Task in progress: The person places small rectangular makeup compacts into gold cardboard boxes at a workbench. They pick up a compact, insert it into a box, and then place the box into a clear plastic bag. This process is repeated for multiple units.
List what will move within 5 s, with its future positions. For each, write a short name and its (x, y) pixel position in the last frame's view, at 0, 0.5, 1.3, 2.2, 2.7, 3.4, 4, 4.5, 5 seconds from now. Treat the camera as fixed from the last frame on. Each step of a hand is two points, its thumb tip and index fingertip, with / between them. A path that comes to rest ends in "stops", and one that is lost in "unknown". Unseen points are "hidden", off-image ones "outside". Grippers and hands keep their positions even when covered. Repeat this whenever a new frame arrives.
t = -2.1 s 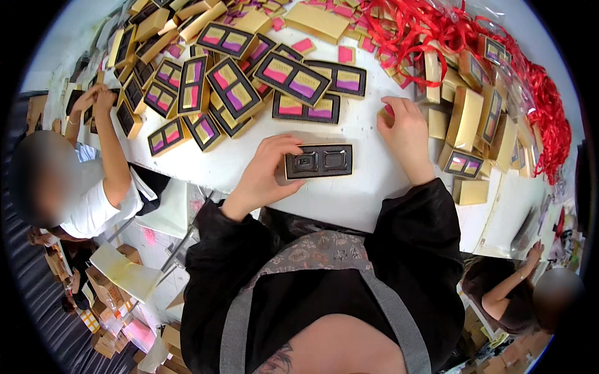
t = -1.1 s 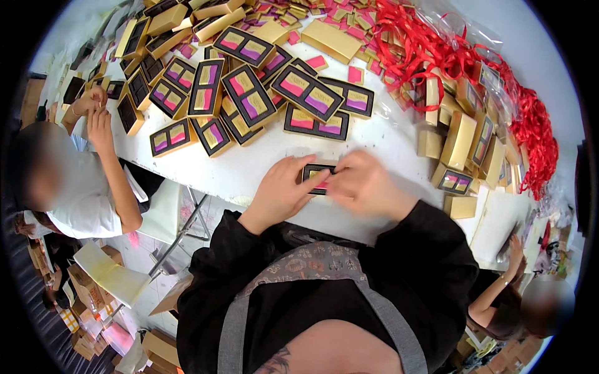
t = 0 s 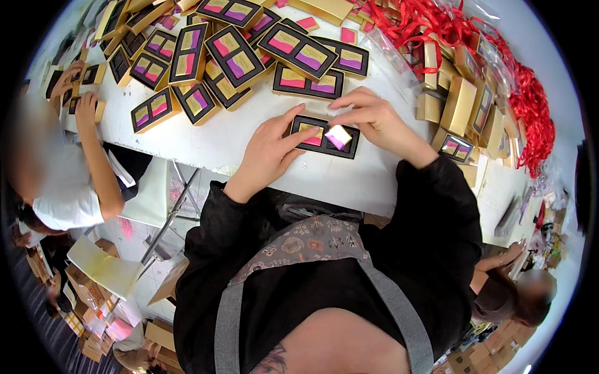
gold box with black tray: (324, 137) (316, 135) (330, 30) stops
gold box with black tray: hidden hidden outside (312, 142) (314, 141) (320, 144) (319, 127) (312, 125) (323, 135)
pink and gold compact: hidden hidden hidden (316, 132) (311, 139) (306, 137) (307, 133) (304, 130) (311, 131)
left hand: (301, 152)/(318, 130) (298, 152)/(313, 128) (166, 11)/(155, 13) (313, 154)/(306, 108) (314, 156)/(305, 105) (315, 151)/(312, 110) (312, 149)/(316, 127) (311, 149)/(311, 125) (311, 141)/(315, 120)
right hand: (344, 127)/(335, 126) (332, 166)/(321, 144) (390, 15)/(384, 8) (315, 127)/(321, 126) (330, 139)/(312, 127) (324, 154)/(312, 137) outside outside (347, 114)/(343, 105)

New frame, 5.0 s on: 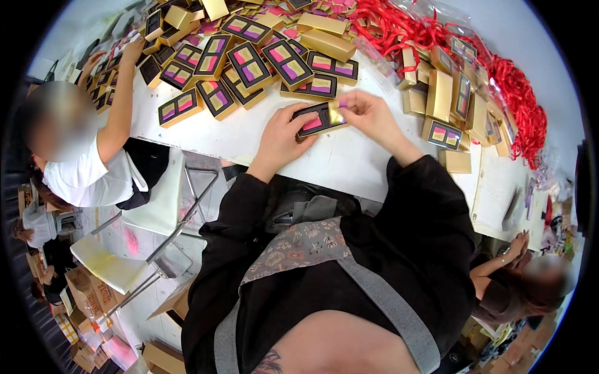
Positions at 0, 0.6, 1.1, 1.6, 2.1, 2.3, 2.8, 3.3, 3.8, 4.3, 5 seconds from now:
gold box with black tray: (320, 119) (322, 121) (322, 92) stops
gold box with black tray: hidden hidden outside outside (310, 142) (319, 136) (324, 134) (321, 127) (319, 129) (317, 127) (316, 137)
pink and gold compact: (311, 122) (308, 125) (315, 91) (315, 91) (315, 91) (315, 91) (315, 91) (315, 91) (315, 91) (315, 91) hidden
purple and gold compact: (337, 111) (334, 117) (337, 90) (337, 90) (337, 90) (337, 90) (337, 90) (337, 90) (337, 90) (337, 90) hidden
pink and gold compact: hidden hidden hidden hidden hidden hidden (318, 137) (311, 131) (310, 132) (306, 127) (309, 139)
left hand: (313, 137)/(315, 116) (306, 142)/(311, 121) (293, 114)/(304, 89) outside (293, 169)/(294, 147) (315, 160)/(311, 124) (316, 161)/(324, 133) (312, 156)/(318, 130) (308, 151)/(308, 131) (296, 143)/(299, 125) outside
right hand: (341, 110)/(337, 102) (336, 140)/(333, 123) (378, 77)/(381, 54) (357, 30)/(358, 25) (361, 13)/(362, 7) (332, 133)/(327, 121) (325, 133)/(329, 119) (312, 10)/(309, 10) (338, 144)/(334, 137) (344, 150)/(329, 138) (341, 159)/(336, 146)

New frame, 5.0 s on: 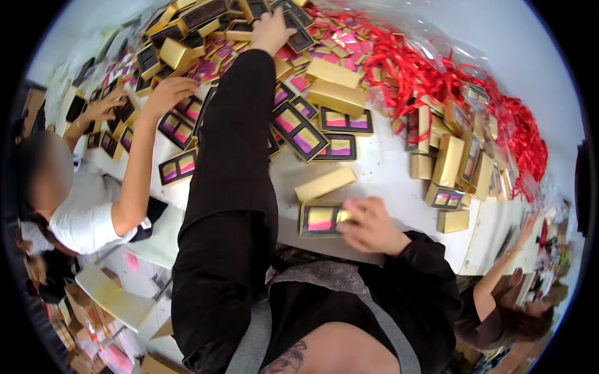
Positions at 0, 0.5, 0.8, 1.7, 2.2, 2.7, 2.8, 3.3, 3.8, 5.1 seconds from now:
gold box with black tray: (328, 220) (319, 122) stops
gold box with black tray: hidden (263, 17) (282, 196) (322, 190) (316, 179) (319, 180) (319, 180) (323, 179) (287, 121) (287, 121)
pink and gold compact: (320, 220) (303, 110) (303, 110) (303, 110) (303, 110) (303, 110) (303, 110) (303, 110) hidden hidden
purple and gold compact: (343, 218) (325, 127) stops
purple and gold compact: hidden hidden hidden (310, 186) (305, 181) (306, 181) (306, 181) (318, 173) (273, 125) (273, 125)
pink and gold compact: hidden hidden hidden hidden hidden (334, 182) (332, 181) (339, 178) (301, 115) (301, 115)
left hand: (291, 28)/(280, 8) (270, 24)/(257, 13) (252, 186)/(262, 160) (307, 205)/(296, 159) (302, 197)/(311, 178) (301, 198)/(310, 179) (300, 198)/(310, 180) (295, 186)/(309, 154) (245, 20)/(260, 10) (310, 205)/(308, 167)
right hand: (348, 229)/(344, 220) (332, 80)/(333, 79) (321, 56)/(323, 52) (316, 195)/(309, 183) (347, 53)/(356, 54) (340, 182)/(334, 173) (338, 185)/(333, 177) (343, 203)/(333, 172) (340, 63)/(341, 57) (329, 197)/(316, 188)

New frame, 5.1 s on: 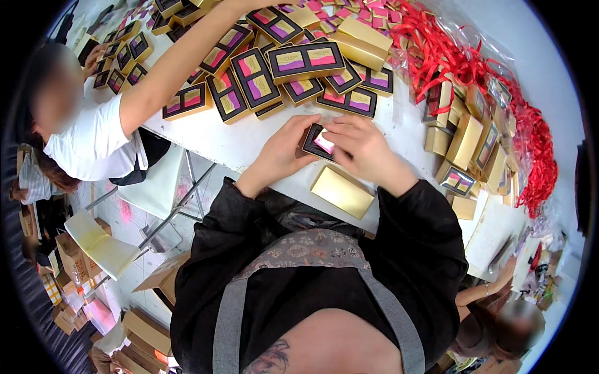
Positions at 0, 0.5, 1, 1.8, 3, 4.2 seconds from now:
gold box with black tray: (328, 145) (336, 144) (335, 140) (347, 144) (365, 141) (427, 181)
pink and gold compact: (325, 141) (323, 142) (323, 138) (336, 137) (357, 128) hidden
purple and gold compact: hidden hidden hidden (360, 151) (373, 152) hidden
clear plastic sleeve: hidden hidden hidden hidden (287, 116) (429, 189)
left hand: (316, 157)/(320, 115) (316, 160)/(333, 137) (315, 159)/(329, 134) (333, 188)/(355, 169) (245, 118)/(303, 106) (389, 181)/(383, 136)
right hand: (337, 151)/(326, 139) (385, 7)/(385, 8) outside (369, 130)/(380, 110) (363, 165)/(380, 137) (413, 189)/(420, 156)

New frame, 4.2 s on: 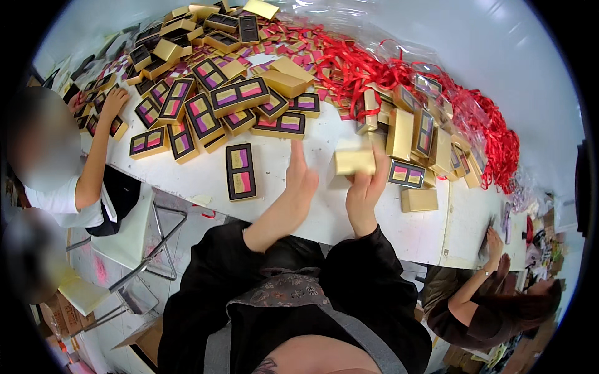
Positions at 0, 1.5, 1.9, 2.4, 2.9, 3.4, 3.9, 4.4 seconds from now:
gold box with black tray: (241, 171) (241, 171) (241, 171) (241, 171) (241, 171) (283, 203) (270, 200) (300, 214)
gold box with black tray: (356, 162) (325, 240) (379, 232) (424, 220) (460, 208) stops
pink and gold compact: (241, 182) (241, 182) (241, 182) (241, 182) (268, 195) (295, 208) (277, 213) hidden
purple and gold compact: (240, 159) (240, 159) (240, 159) (240, 159) (240, 159) (276, 197) (262, 182) hidden
clear plastic sleeve: (354, 162) (325, 238) (378, 233) (423, 221) (460, 208) stops
clear plastic sleeve: hidden hidden hidden hidden (212, 173) (198, 160) (256, 164) (305, 207)
left hand: (319, 172)/(311, 143) (333, 240)/(342, 197) (347, 235)/(350, 187) (308, 195)/(312, 176) (171, 189)/(217, 153) (175, 165)/(211, 142) (227, 160)/(264, 146) (302, 215)/(292, 187)
right hand: (347, 176)/(349, 150) (338, 216)/(332, 209) (406, 225)/(405, 208) (426, 88)/(437, 79) (272, 217)/(254, 183) (295, 227)/(283, 209) (282, 244)/(300, 196) (306, 199)/(313, 189)

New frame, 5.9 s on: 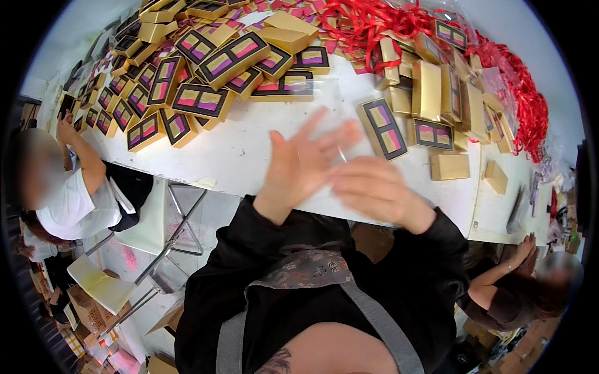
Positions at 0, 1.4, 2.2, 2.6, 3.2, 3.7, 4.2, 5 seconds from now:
gold box with black tray: (274, 62) (274, 62) (274, 62) (274, 62) (274, 62) (297, 50) (297, 140) (321, 202)
gold box with black tray: (284, 86) (319, 153) (314, 197) (319, 200) (341, 108) stops
purple and gold compact: (272, 61) (272, 61) (272, 61) (272, 61) (272, 61) (304, 51) (315, 155) hidden
clear plastic sleeve: (320, 122) (316, 149) (314, 194) (320, 198) (341, 108) stops
clear plastic sleeve: hidden hidden hidden hidden (382, 67) (203, 112) (252, 96) (320, 197)
left hand: (266, 130)/(325, 113) (277, 142)/(313, 129) (327, 192)/(314, 161) (331, 188)/(329, 161) (325, 128)/(360, 113) (170, 129)/(211, 95) (219, 118)/(263, 88) (327, 181)/(318, 155)
right hand: (353, 187)/(354, 176) (310, 199)/(344, 144) (325, 161)/(326, 156) (337, 189)/(331, 167) (414, 143)/(409, 136) (312, 75)/(319, 42) (315, 187)/(341, 140) (332, 167)/(340, 156)

